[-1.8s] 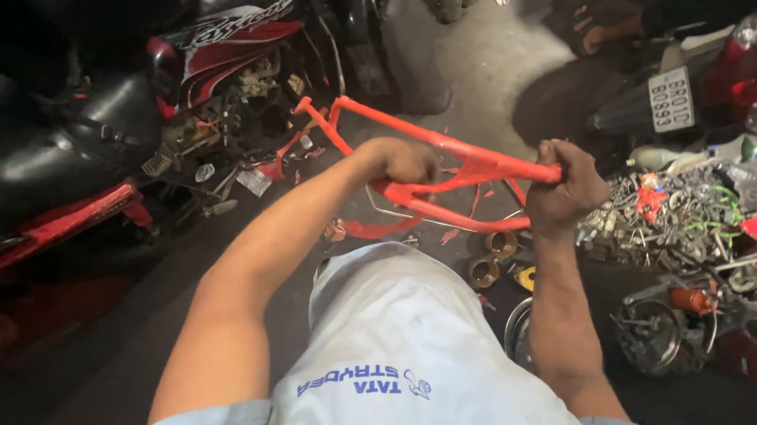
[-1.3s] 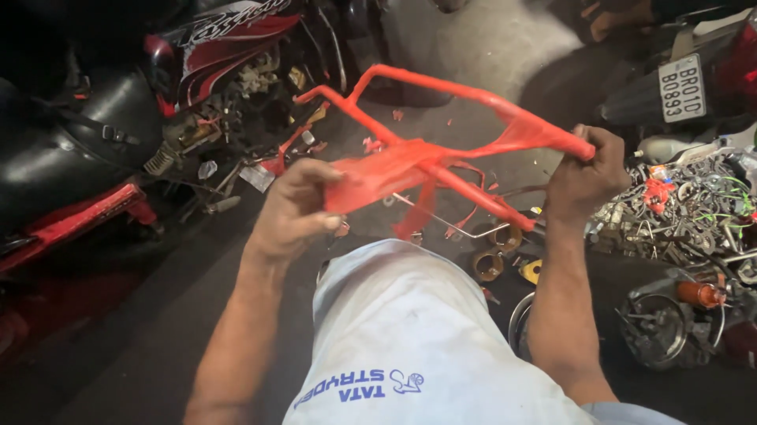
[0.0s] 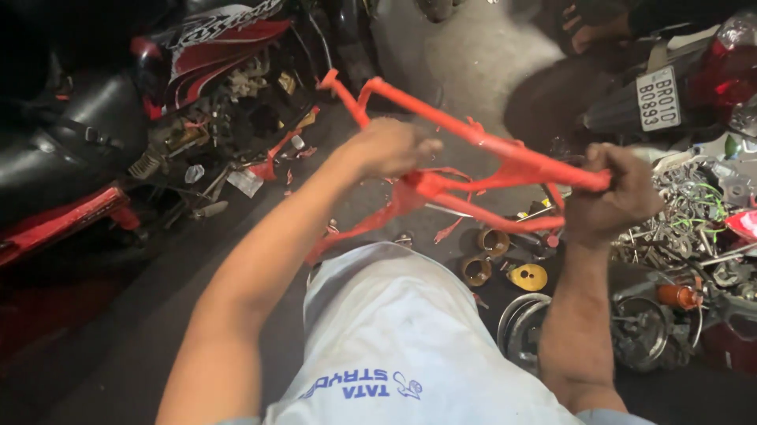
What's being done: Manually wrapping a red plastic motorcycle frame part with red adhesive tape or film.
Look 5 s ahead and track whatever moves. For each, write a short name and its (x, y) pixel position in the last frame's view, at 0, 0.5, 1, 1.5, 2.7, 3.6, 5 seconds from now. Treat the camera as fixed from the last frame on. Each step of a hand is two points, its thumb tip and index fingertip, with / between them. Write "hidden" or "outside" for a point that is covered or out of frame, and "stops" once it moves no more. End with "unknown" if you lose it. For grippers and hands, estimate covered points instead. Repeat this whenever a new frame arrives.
red-wrapped tubular motorcycle guard frame: (455, 175) (432, 185) (412, 186) (403, 155) (434, 143) (495, 168) (560, 143)
strip of red plastic film: (390, 207) (378, 220) (381, 219) (356, 197) (393, 189) (274, 173) hidden
left hand: (434, 153)/(419, 157) (428, 206)/(434, 207) (411, 187)/(414, 186) (367, 162)/(353, 162) (389, 242)/(370, 252) (325, 259)/(305, 233) (580, 155)/(575, 152)
right hand: (596, 146)/(605, 152) (554, 159)/(561, 165) (520, 138)/(528, 141) (518, 123)/(523, 128) (554, 92)/(556, 98) (618, 144)/(622, 136) (621, 214)/(634, 218)

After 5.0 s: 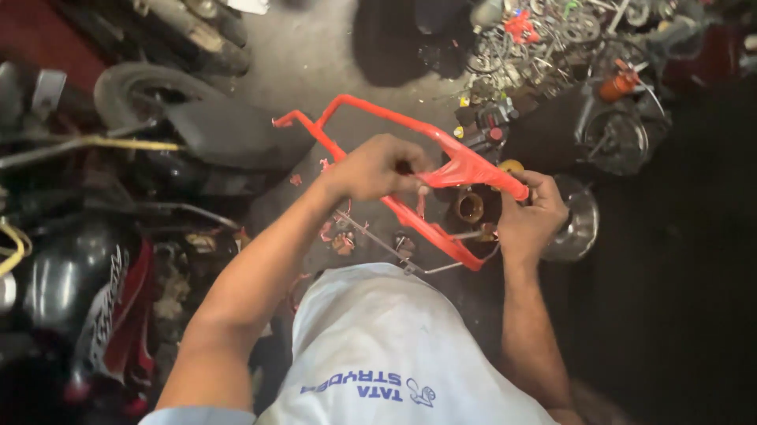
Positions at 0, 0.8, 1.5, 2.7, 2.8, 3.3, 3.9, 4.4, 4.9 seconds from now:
red-wrapped tubular motorcycle guard frame: (408, 183) (427, 154) (399, 170) (382, 180) (381, 180) (371, 175) (376, 188) (394, 189) (396, 185)
left hand: (428, 195)/(424, 188) (445, 215)/(443, 180) (383, 168)/(374, 159) (373, 158)/(369, 157) (373, 159)/(370, 167) (366, 151)/(349, 133) (372, 179)/(357, 126) (409, 179)/(371, 124) (412, 168)/(375, 122)
right hand: (504, 180)/(515, 176) (485, 212)/(495, 212) (444, 233)/(456, 233) (476, 232)/(473, 236) (468, 222)/(466, 226) (404, 230)/(393, 223) (394, 223)/(395, 214) (422, 251)/(429, 226) (427, 246)/(434, 227)

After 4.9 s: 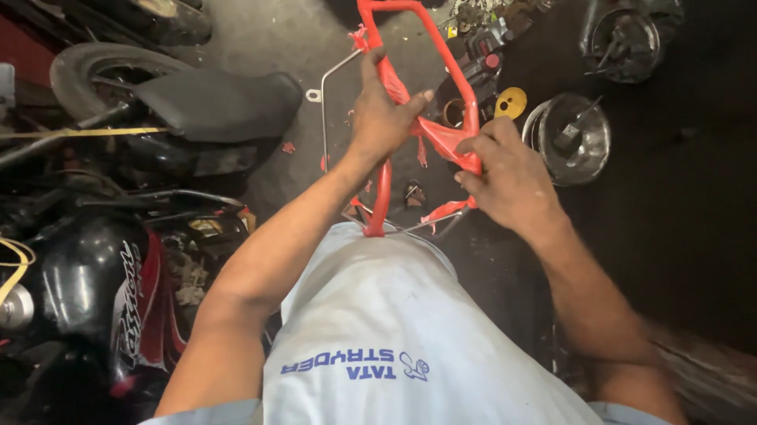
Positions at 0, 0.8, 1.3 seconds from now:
red-wrapped tubular motorcycle guard frame: (414, 118) (402, 130) (427, 138)
left hand: (427, 96)/(377, 50) (405, 111)/(380, 68) (425, 123)/(413, 85)
right hand: (460, 178)/(465, 155) (438, 189)/(449, 181) (448, 209)/(445, 199)

